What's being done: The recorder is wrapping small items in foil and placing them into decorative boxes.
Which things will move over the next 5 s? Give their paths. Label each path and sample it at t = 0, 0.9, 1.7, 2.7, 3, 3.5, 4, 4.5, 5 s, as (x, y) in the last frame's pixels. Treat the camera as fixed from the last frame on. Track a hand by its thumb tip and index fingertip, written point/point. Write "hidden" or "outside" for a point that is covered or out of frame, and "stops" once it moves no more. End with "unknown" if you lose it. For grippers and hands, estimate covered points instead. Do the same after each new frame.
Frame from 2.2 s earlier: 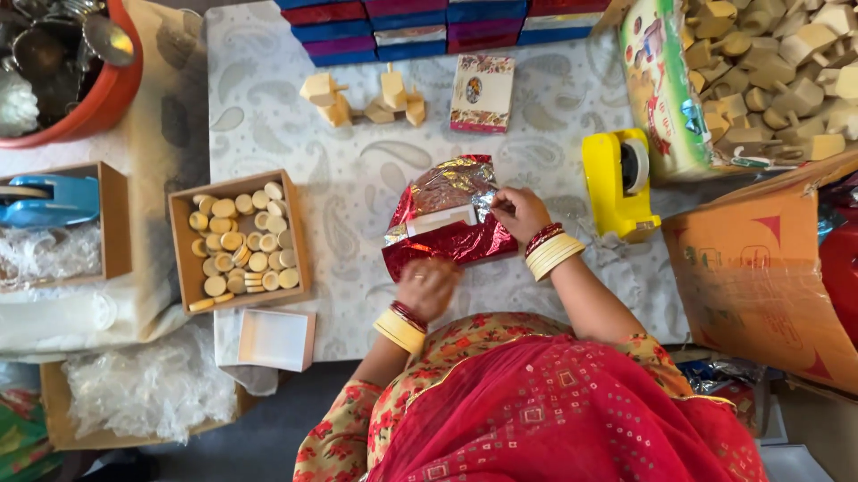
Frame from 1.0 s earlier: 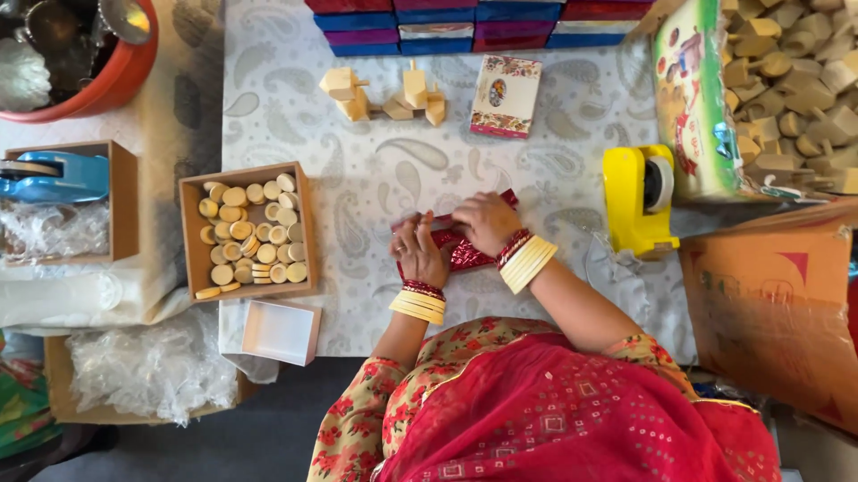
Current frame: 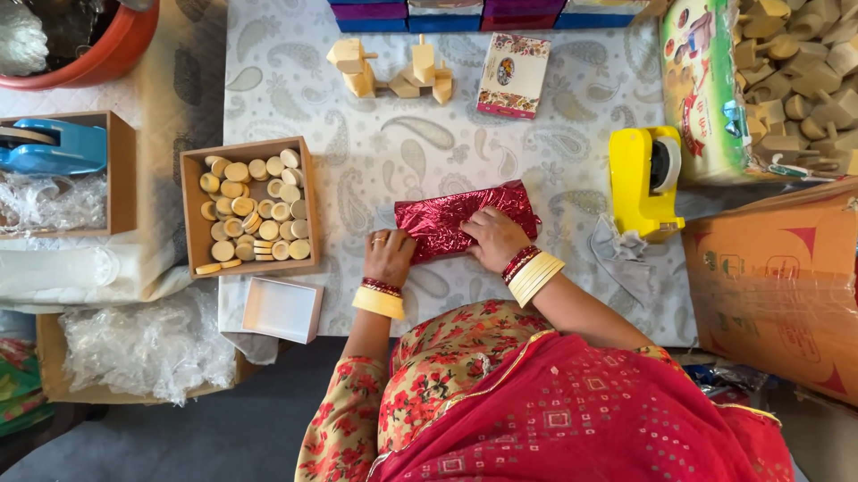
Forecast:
left hand: (408, 244)/(412, 240) (459, 256)/(451, 229) (455, 247)/(450, 226) (454, 251)/(449, 230) (456, 256)/(449, 237) (456, 256)/(452, 237) (455, 256)/(452, 233) stops
right hand: (472, 251)/(464, 226) (605, 209)/(610, 195) (670, 217)/(677, 217) (571, 235)/(589, 228) (464, 226)/(469, 203) (487, 227)/(505, 200) (464, 226)/(470, 191) (488, 226)/(494, 189) (483, 255)/(463, 213)

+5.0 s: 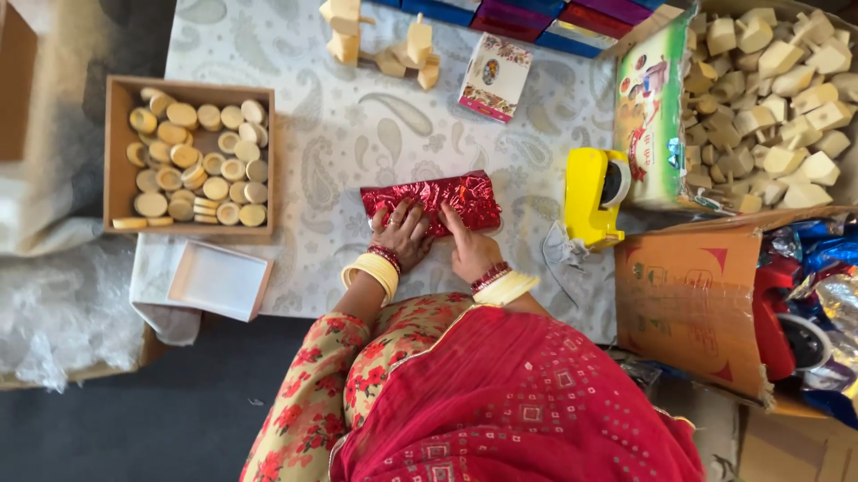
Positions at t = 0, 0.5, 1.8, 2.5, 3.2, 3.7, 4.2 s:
small box in red foil wrapping: (432, 206) (425, 212) (471, 214) (457, 217) (460, 222) stops
left hand: (430, 239)/(428, 215) (426, 250)/(416, 218) (442, 218)/(441, 176) (450, 216)/(445, 197) (450, 220)/(450, 203) (440, 219)/(448, 185) (439, 217)/(436, 194)
right hand: (462, 244)/(451, 199) (482, 231)/(485, 203) (485, 227)/(502, 181) (471, 228)/(477, 202) (472, 225)/(469, 202) stops

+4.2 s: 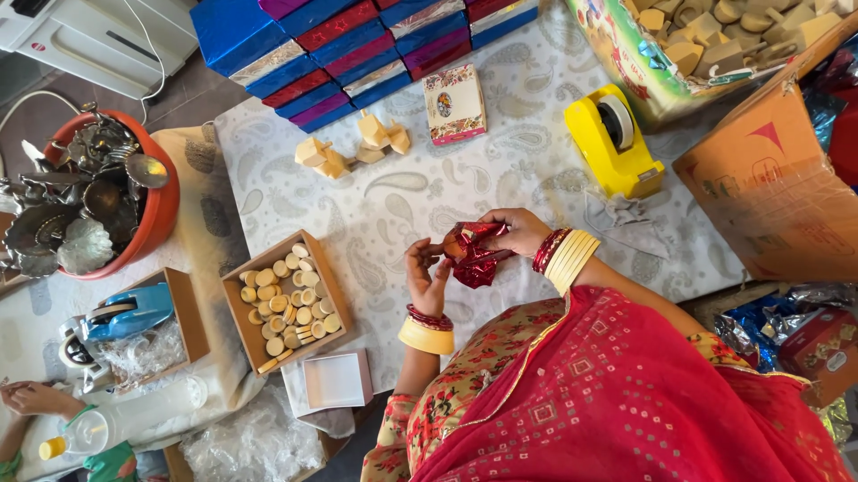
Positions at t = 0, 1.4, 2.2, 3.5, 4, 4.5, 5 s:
left hand: (449, 261)/(434, 244) (467, 269)/(464, 259) (462, 264)/(462, 257) (470, 252)/(448, 230) (468, 251)/(452, 230) (460, 253)/(455, 228) (458, 251)/(451, 229)
right hand: (486, 246)/(478, 232) (499, 253)/(485, 253) (495, 252)/(490, 257) (517, 228)/(514, 202) (633, 158)/(643, 154) (638, 166)/(641, 152) (630, 191)/(649, 177)

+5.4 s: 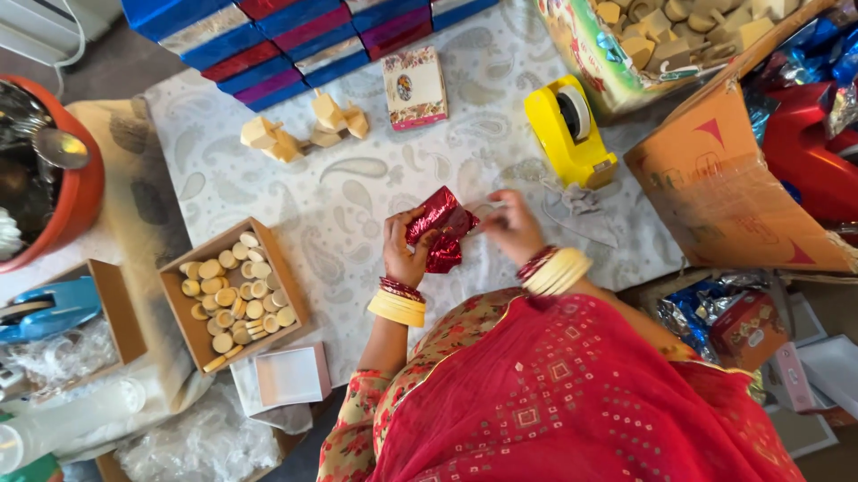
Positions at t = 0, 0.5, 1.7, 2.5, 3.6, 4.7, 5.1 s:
small box in red foil wrapping: (441, 226) (439, 229) (443, 215) (459, 222) (458, 232) (454, 233) (462, 224)
left hand: (429, 233)/(420, 212) (433, 235)/(423, 213) (407, 246)/(388, 223) (434, 243)/(417, 223) (441, 239)/(431, 215) (443, 251)/(441, 240) (446, 243)/(459, 226)
right hand: (487, 227)/(496, 199) (449, 226)/(465, 203) (472, 211)/(475, 182) (480, 223)/(487, 187) (473, 239)/(456, 212) (479, 247)/(471, 245) (486, 235)/(480, 235)

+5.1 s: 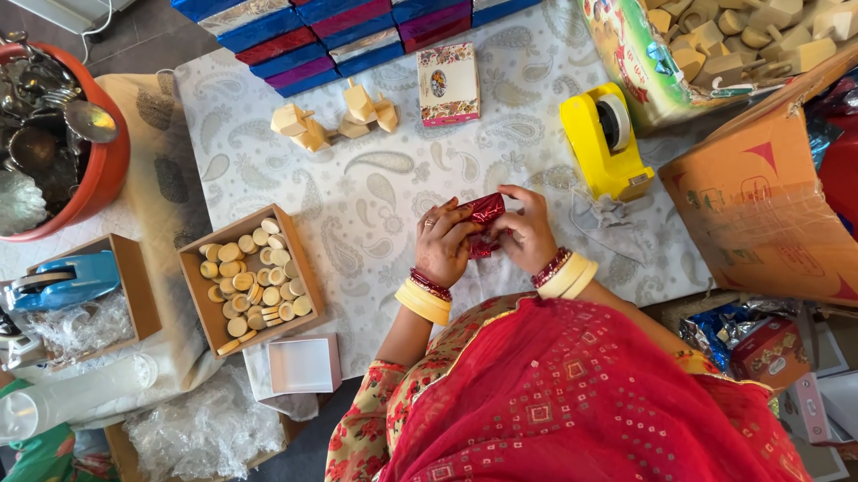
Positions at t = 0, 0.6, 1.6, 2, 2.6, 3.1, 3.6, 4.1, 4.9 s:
left hand: (463, 240)/(477, 224) (467, 237)/(470, 235) (459, 231)/(462, 226) (461, 234)/(462, 232) (464, 232)/(462, 234) (465, 232)/(462, 234) (467, 231)/(464, 232) (475, 232)/(469, 231) (476, 236)/(472, 231)
right hand: (502, 235)/(497, 235) (489, 230)/(496, 229) (548, 237)/(554, 239) (545, 243)/(549, 239) (567, 248)/(565, 221) (557, 236)/(562, 215) (558, 234)/(560, 206) (524, 223)/(516, 198) (523, 209)/(525, 199)

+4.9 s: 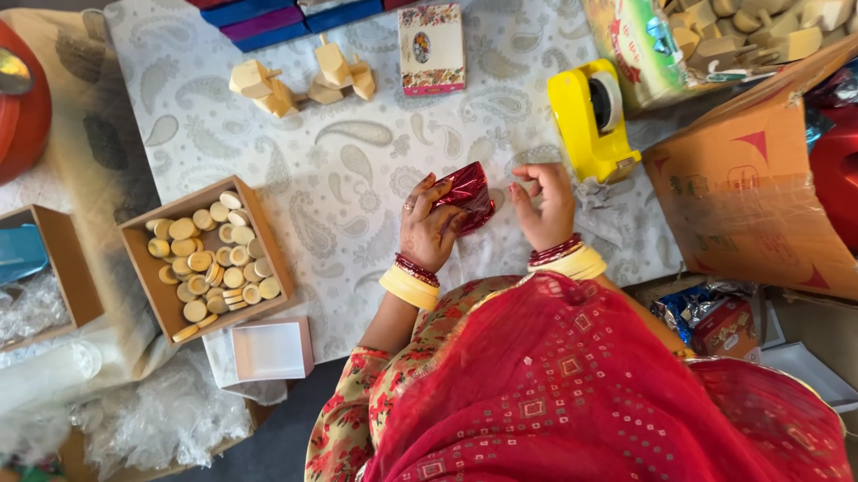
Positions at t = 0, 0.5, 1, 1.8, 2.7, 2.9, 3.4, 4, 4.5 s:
small box in red foil wrapping: (464, 197) (458, 195) (461, 198) (461, 202) (460, 198) (453, 192) (434, 205) (442, 209) (442, 206)
left hand: (460, 215)/(457, 209) (454, 215)/(454, 206) (441, 215)/(447, 194) (451, 221)/(456, 205) (459, 199)/(445, 165) (438, 186)/(423, 156) (396, 209)/(377, 201) (414, 212)/(404, 215) (401, 213)/(397, 212)
right hand: (509, 187)/(511, 177) (463, 223)/(466, 207) (483, 217)/(480, 214) (466, 208)/(472, 219) (472, 216)/(489, 224) (500, 206)/(511, 213) (513, 209)/(516, 209) (515, 218)/(515, 215) (488, 221)/(487, 218)

